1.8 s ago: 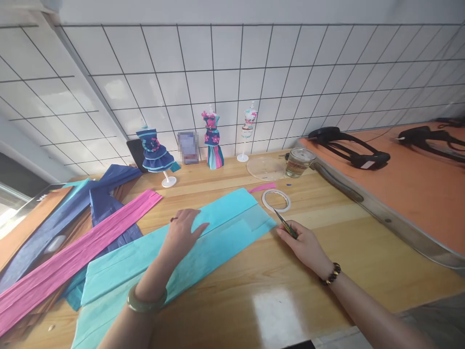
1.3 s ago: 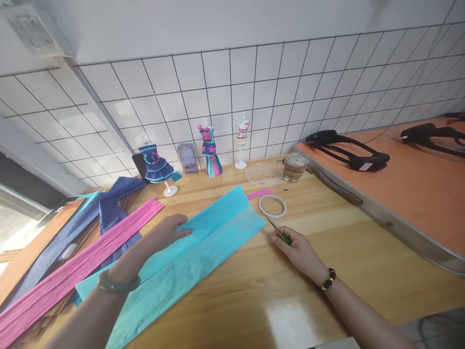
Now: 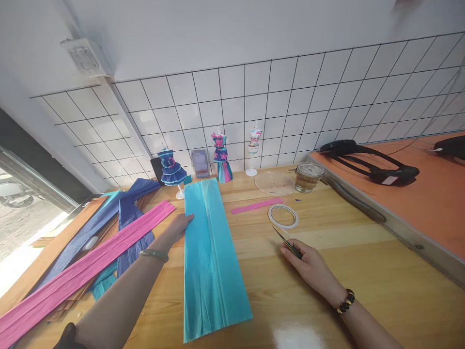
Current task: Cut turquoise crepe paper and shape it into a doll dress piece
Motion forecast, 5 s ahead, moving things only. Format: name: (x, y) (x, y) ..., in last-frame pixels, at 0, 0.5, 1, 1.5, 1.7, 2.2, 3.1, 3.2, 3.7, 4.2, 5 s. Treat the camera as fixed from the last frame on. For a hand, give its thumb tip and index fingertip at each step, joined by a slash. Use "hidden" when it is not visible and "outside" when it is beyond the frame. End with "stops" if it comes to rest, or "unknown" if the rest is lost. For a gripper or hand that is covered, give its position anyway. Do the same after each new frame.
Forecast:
green and yellow thread snips: (290, 245) (293, 244) (257, 285) (267, 288) (261, 291) (288, 305) outside (284, 348) (280, 339) (278, 335) (280, 335)
left hand: (197, 215)/(198, 217) (210, 252)/(212, 241) (221, 271)/(228, 262) (222, 271)/(234, 270) (222, 271)/(233, 274) (235, 281)/(244, 286) (228, 289)/(249, 295) stops
right hand: (283, 248)/(284, 254) (287, 245)/(290, 257) (263, 299)/(257, 294) (268, 299)/(265, 298) (268, 304)/(260, 299) (290, 315)/(281, 316) (281, 330)/outside (280, 329)/outside (280, 322)/(265, 338) (276, 318)/(266, 336) (277, 317)/(268, 339)

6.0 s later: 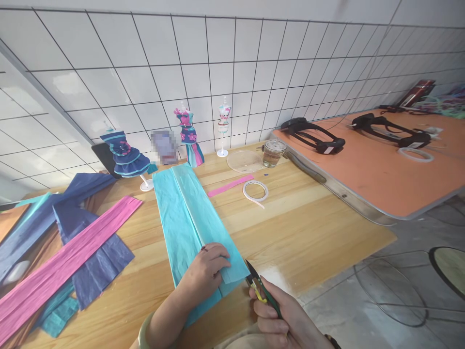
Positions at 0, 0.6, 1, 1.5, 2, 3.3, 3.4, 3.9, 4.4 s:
green and yellow thread snips: (262, 289) (257, 279) (255, 280) (254, 279) (252, 273) (252, 275) (256, 277) (265, 279) (265, 271)
left hand: (213, 268)/(232, 269) (214, 266)/(232, 268) (211, 268)/(231, 268) (211, 269)/(230, 267) (211, 268)/(230, 267) (210, 259)/(222, 259) (210, 258)/(222, 261) (217, 252)/(222, 257) (206, 249)/(217, 242)
right hand: (258, 277)/(254, 295) (256, 269)/(249, 284) (256, 271)/(250, 286) (255, 271)/(248, 286) (252, 264)/(245, 277) (254, 267)/(243, 281) (256, 265)/(245, 282) (263, 289)/(260, 274) (268, 275)/(262, 282)

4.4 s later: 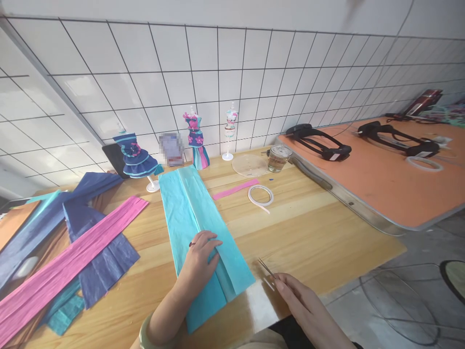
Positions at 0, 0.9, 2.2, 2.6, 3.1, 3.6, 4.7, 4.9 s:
green and yellow thread snips: (272, 277) (272, 291) (257, 277) (255, 280) (253, 275) (251, 274) (249, 269) (248, 269)
left hand: (212, 252)/(223, 246) (210, 262)/(226, 260) (210, 264)/(226, 263) (211, 263)/(226, 264) (209, 263)/(223, 266) (209, 262)/(223, 265) stops
right hand: (276, 282)/(269, 288) (271, 280)/(262, 295) (254, 264)/(245, 278) (252, 266)/(242, 281) (249, 262)/(248, 284) (247, 261)/(245, 280) (247, 257)/(247, 275) (247, 257)/(249, 275)

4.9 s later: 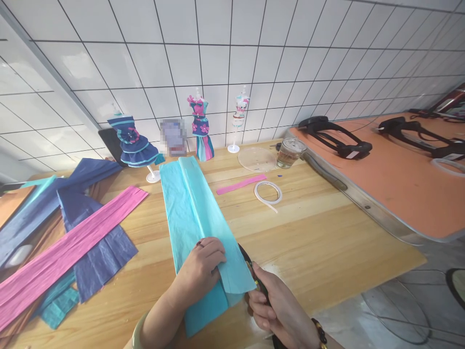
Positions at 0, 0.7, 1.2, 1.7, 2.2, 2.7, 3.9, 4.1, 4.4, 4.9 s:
green and yellow thread snips: (254, 273) (253, 270) (254, 271) (254, 272) (253, 272) (253, 270) (253, 270) (253, 270) (254, 269) (250, 262)
right hand: (253, 260)/(254, 280) (253, 260)/(253, 281) (253, 262)/(257, 283) (254, 264)/(254, 280) (252, 261)/(254, 284) (253, 259)/(252, 278) (252, 259)/(254, 278) (252, 259)/(254, 277) (253, 258)/(253, 276) (248, 250)/(249, 268)

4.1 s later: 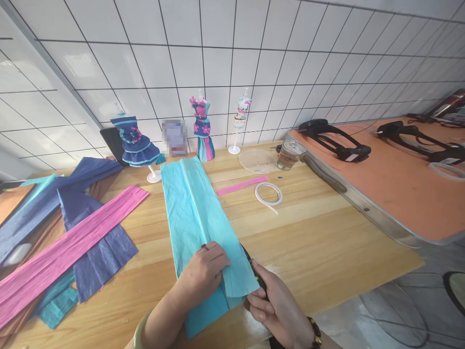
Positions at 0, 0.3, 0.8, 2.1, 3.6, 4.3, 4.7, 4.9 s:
turquoise crepe paper sheet: (195, 228) (196, 227) (196, 228) (197, 230) (204, 235) (202, 232) stops
green and yellow thread snips: (254, 270) (254, 270) (250, 262) (249, 261) (285, 281) (288, 285) (270, 276) (264, 263)
left hand: (214, 265)/(229, 270) (215, 264)/(229, 270) (212, 269)/(228, 271) (212, 266)/(228, 271) (210, 239)/(215, 225) (220, 231)/(218, 226) (219, 229)/(216, 220) (226, 238)/(226, 231)
right hand: (253, 260)/(255, 278) (253, 258)/(253, 277) (248, 251)/(250, 268) (248, 251)/(249, 268) (292, 287)/(281, 288) (294, 278)/(287, 303) (274, 268)/(263, 264) (261, 271)/(259, 251)

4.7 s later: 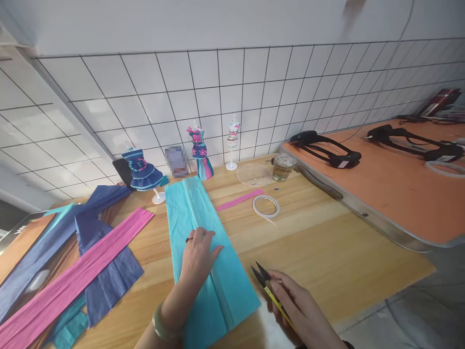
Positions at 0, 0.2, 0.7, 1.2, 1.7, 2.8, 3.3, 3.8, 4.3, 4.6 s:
green and yellow thread snips: (270, 291) (264, 278) (258, 276) (258, 274) (259, 273) (248, 268) (242, 259) (240, 257) stops
left hand: (219, 245)/(216, 235) (226, 254)/(226, 246) (210, 276)/(227, 265) (214, 271)/(225, 272) (214, 268)/(223, 271) (209, 267)/(218, 266) (210, 270)/(218, 270) (212, 268)/(220, 270) (212, 260)/(222, 261) (222, 256)/(228, 247)
right hand: (272, 281)/(263, 279) (261, 285)/(259, 265) (262, 283)/(253, 265) (261, 284)/(255, 264) (263, 282)/(256, 261) (253, 280)/(243, 261) (245, 270)/(239, 258) (241, 268)/(236, 249) (246, 271)/(237, 248) (247, 270)/(240, 249)

